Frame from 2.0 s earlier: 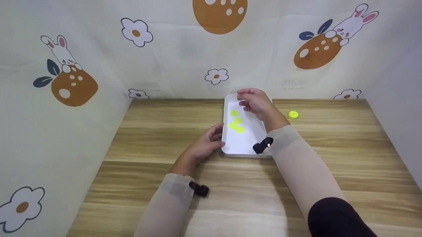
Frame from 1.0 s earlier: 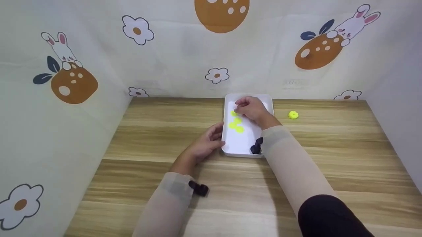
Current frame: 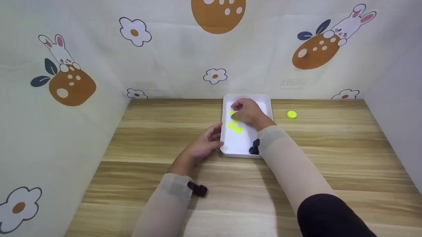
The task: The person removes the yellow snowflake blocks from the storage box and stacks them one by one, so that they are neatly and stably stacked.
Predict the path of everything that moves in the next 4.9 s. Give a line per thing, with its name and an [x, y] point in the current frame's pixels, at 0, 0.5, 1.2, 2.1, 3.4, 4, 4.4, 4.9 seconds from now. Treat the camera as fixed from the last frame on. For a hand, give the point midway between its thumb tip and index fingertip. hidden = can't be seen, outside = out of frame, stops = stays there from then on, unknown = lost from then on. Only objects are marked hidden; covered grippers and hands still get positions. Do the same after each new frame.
yellow snowflake block: [233, 113] [233, 112] [235, 109] [234, 103] [258, 91] [276, 98] [289, 98] [295, 103]
right hand: [229, 115] [230, 115] [231, 111] [232, 101] [257, 90] [276, 96] [288, 97] [294, 103]

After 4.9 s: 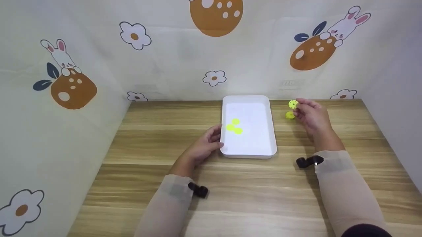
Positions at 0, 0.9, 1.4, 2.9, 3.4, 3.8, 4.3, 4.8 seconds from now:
yellow snowflake block: [293, 104] [292, 114] stops
right hand: [293, 104] [293, 113] [294, 115] [294, 115] [292, 110] [283, 106] [260, 100] [242, 94]

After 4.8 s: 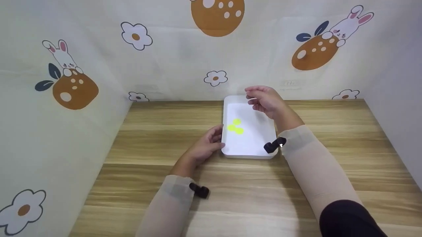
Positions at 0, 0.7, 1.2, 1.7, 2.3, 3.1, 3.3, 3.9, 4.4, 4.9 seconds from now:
yellow snowflake block: [237, 122] [237, 122] [237, 122] [237, 122] [236, 121] [236, 119] [236, 119] [236, 119] [236, 116] [239, 104]
right hand: [243, 94] [234, 107] [233, 115] [235, 122] [235, 124] [235, 122] [235, 122] [235, 121] [234, 115] [237, 103]

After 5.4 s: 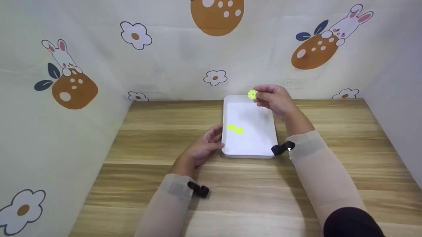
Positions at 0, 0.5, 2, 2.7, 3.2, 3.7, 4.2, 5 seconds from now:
yellow snowflake block: [253, 94] [276, 98] [294, 110] [293, 113] stops
right hand: [252, 93] [276, 96] [295, 108] [295, 111] [296, 111] [295, 105] [288, 102] [268, 103]

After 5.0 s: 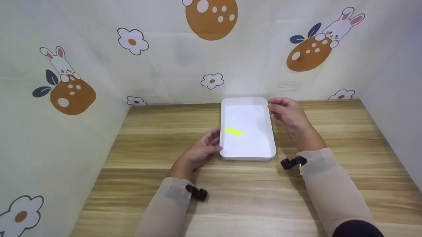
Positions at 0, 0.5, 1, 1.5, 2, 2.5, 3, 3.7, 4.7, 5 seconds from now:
yellow snowflake block: [237, 133] [237, 133] [237, 133] [237, 133] [237, 133] [237, 133] [236, 131] [235, 129] [235, 119] [236, 104]
right hand: [265, 105] [251, 104] [234, 104] [229, 116] [233, 128] [235, 133] [235, 132] [234, 132] [231, 119] [232, 104]

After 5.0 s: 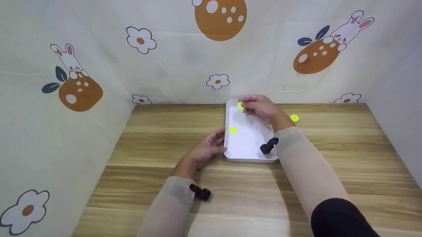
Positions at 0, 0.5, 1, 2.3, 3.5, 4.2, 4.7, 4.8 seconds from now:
yellow snowflake block: [241, 105] [249, 104] [264, 105] [296, 112] [295, 117] [293, 118] hidden hidden
right hand: [237, 105] [246, 103] [262, 103] [296, 110] [297, 116] [295, 110] [274, 109] [269, 110]

